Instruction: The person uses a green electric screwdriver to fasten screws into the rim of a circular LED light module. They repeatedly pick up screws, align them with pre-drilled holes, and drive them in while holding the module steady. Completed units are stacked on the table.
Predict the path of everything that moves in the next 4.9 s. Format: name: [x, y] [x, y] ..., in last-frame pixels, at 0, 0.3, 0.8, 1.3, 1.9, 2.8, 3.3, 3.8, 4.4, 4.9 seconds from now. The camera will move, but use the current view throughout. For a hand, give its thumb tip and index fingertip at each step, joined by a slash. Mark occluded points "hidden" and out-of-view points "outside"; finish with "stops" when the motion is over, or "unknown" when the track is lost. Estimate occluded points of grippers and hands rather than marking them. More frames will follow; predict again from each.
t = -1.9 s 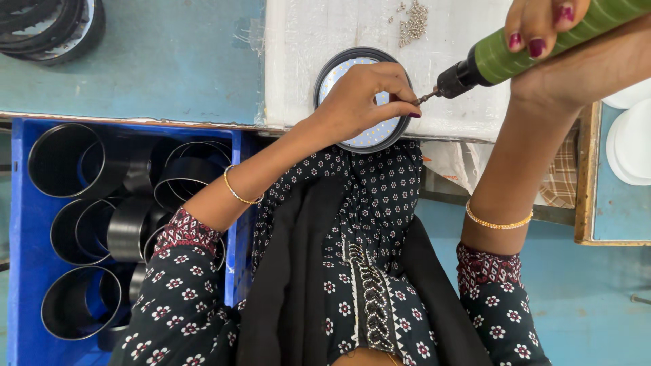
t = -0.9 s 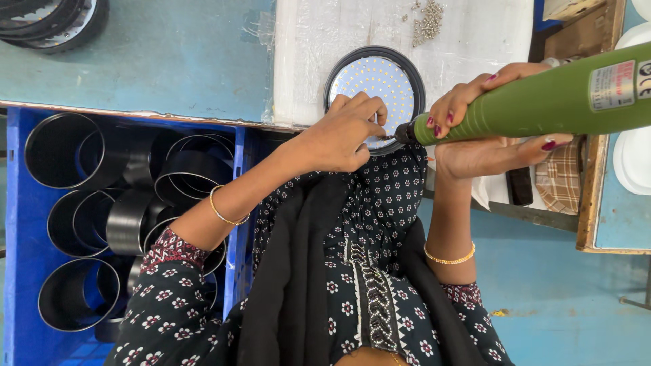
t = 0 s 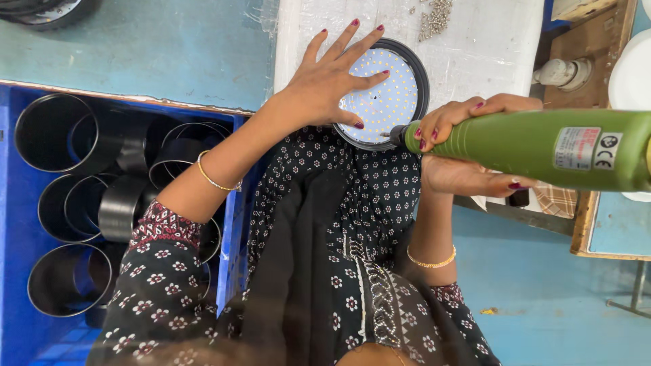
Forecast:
green electric screwdriver: [529, 144] [529, 120] [572, 69] [590, 67] [605, 17] [579, 10] [564, 13] [552, 31] [548, 2] outside
small silver screw: hidden hidden hidden hidden [430, 75] [413, 81] [404, 86] stops
left hand: [353, 133]/[386, 80] [353, 128]/[384, 77] [420, 0]/outside outside [425, 89]/[418, 83] [403, 91]/[413, 83] [391, 105]/[406, 77] [381, 125]/[387, 78] stops
right hand: [523, 188]/[482, 110] [531, 168]/[484, 96] [613, 116]/[539, 50] [621, 115]/[547, 54] outside [634, 46]/outside [595, 49]/[524, 5] [583, 75]/[514, 21] [546, 45]/[494, 3] [568, 17]/outside

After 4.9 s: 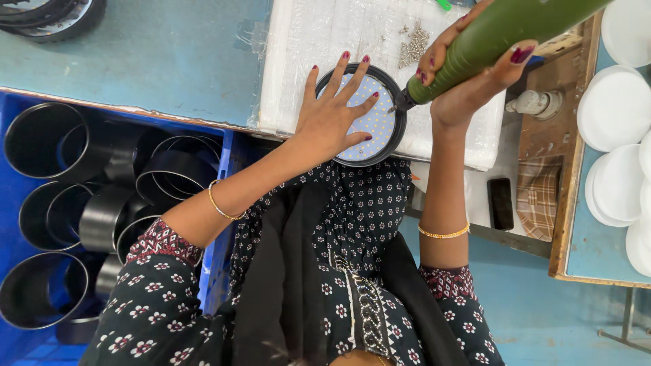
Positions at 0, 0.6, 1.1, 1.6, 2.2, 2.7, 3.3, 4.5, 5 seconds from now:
green electric screwdriver: [498, 36] [532, 30] [541, 35] [558, 37] [547, 35] [470, 10] outside outside [551, 3]
small silver screw: hidden hidden hidden [384, 103] [381, 105] [361, 80] [352, 80] hidden hidden
left hand: [368, 142]/[375, 101] [377, 54]/[374, 46] [389, 29]/[387, 23] [376, 106]/[372, 85] [371, 108]/[368, 93] [356, 84]/[352, 65] [332, 88]/[355, 55] [340, 65]/[339, 59] [414, 18]/[409, 13]
right hand: [538, 54]/[464, 35] [578, 53]/[504, 21] [586, 64]/[501, 33] outside/[540, 20] [630, 80]/[521, 16] [545, 21]/outside outside outside [609, 26]/[519, 3]

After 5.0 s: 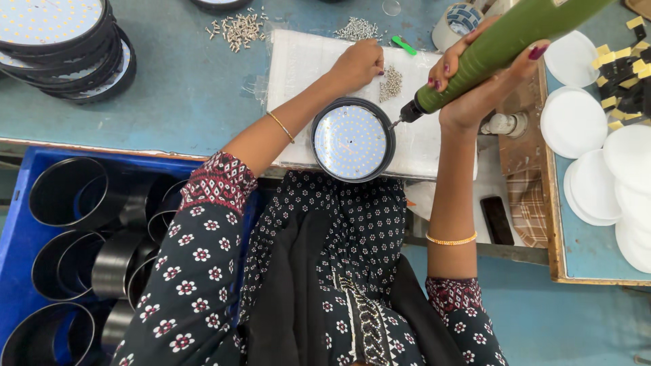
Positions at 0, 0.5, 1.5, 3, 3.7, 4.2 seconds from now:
green electric screwdriver: [498, 46] [510, 58] [408, 69] [371, 83] [392, 87] [484, 120]
small silver screw: hidden [386, 127] [333, 146] hidden hidden hidden
left hand: [391, 68]/[386, 64] [377, 139]/[371, 133] [337, 159]/[332, 150] [332, 118]/[321, 122] [330, 114]/[315, 123] [327, 117]/[323, 112]
right hand: [548, 58]/[474, 48] [610, 68]/[495, 69] [446, 88]/[379, 72] [386, 113]/[341, 92] [404, 121]/[351, 95] [432, 119]/[436, 122]

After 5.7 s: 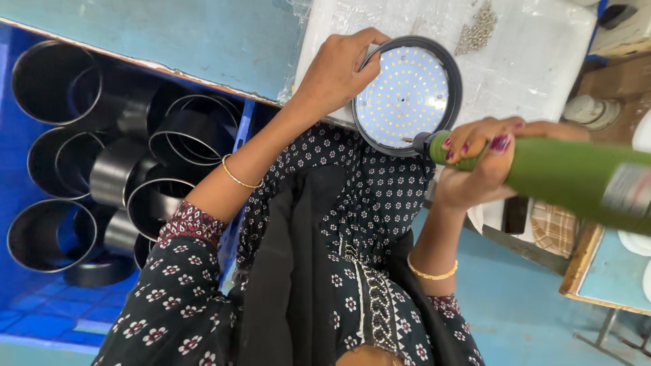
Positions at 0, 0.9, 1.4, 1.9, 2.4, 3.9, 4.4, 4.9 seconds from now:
green electric screwdriver: [549, 171] [593, 73] [583, 88] [597, 118] [625, 35] outside outside outside
round LED module with black rim: [406, 97] [407, 95] [406, 103] [403, 112] [407, 94] [410, 90] outside outside
left hand: [379, 56]/[387, 43] [385, 53]/[396, 41] [382, 60]/[393, 49] [379, 69]/[391, 56] [387, 47]/[390, 40] [385, 47]/[386, 47] outside outside
right hand: [506, 130]/[534, 126] [608, 37]/[619, 31] [613, 52]/[593, 64] [588, 81]/[602, 73] [578, 14]/[588, 13] outside outside outside

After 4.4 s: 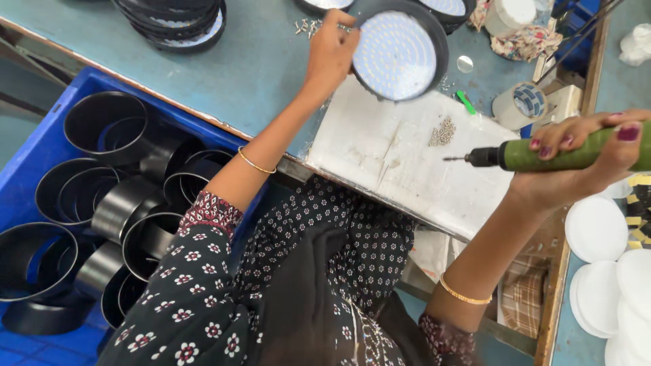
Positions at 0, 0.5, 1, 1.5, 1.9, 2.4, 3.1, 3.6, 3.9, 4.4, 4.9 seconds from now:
green electric screwdriver: [570, 150] [593, 174] [588, 186] [592, 175] [611, 165] [611, 165] [611, 165] [611, 165] hidden hidden hidden
round LED module with black rim: [399, 51] outside outside hidden hidden hidden hidden hidden hidden hidden hidden
round LED module with black rim: [328, 3] [328, 3] outside [376, 50] [399, 179] [390, 184] stops
left hand: [359, 25]/[351, 15] outside outside [326, 34]/[326, 24] [365, 155]/[378, 141] [382, 211]/[399, 160] [359, 214]/[402, 178] [344, 202]/[401, 191] [345, 193]/[401, 198] [346, 193]/[402, 195] [346, 189]/[402, 191]
right hand: [622, 137]/[604, 130] [577, 161]/[568, 162] [572, 170]/[569, 170] [622, 160]/[601, 158] [601, 209]/[599, 196] [427, 190]/[428, 179] stops

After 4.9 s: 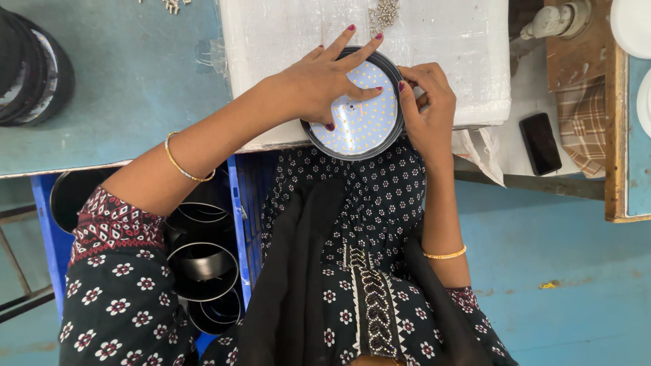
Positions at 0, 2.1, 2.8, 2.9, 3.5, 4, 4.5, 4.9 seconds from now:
green electric screwdriver: hidden outside outside outside outside outside outside [583, 23]
small silver screw: hidden [387, 17] [395, 20] [394, 26] [395, 36] [396, 37] [397, 46] [400, 101]
left hand: [320, 130]/[379, 98] [375, 6]/[380, 27] [385, 20]/[396, 34] [383, 25]/[396, 36] [386, 33]/[394, 49] [385, 33]/[392, 51] [385, 37]/[387, 66] [376, 96]/[359, 63]
right hand: [402, 82]/[398, 68] outside outside outside outside outside outside [559, 10]/[540, 16]

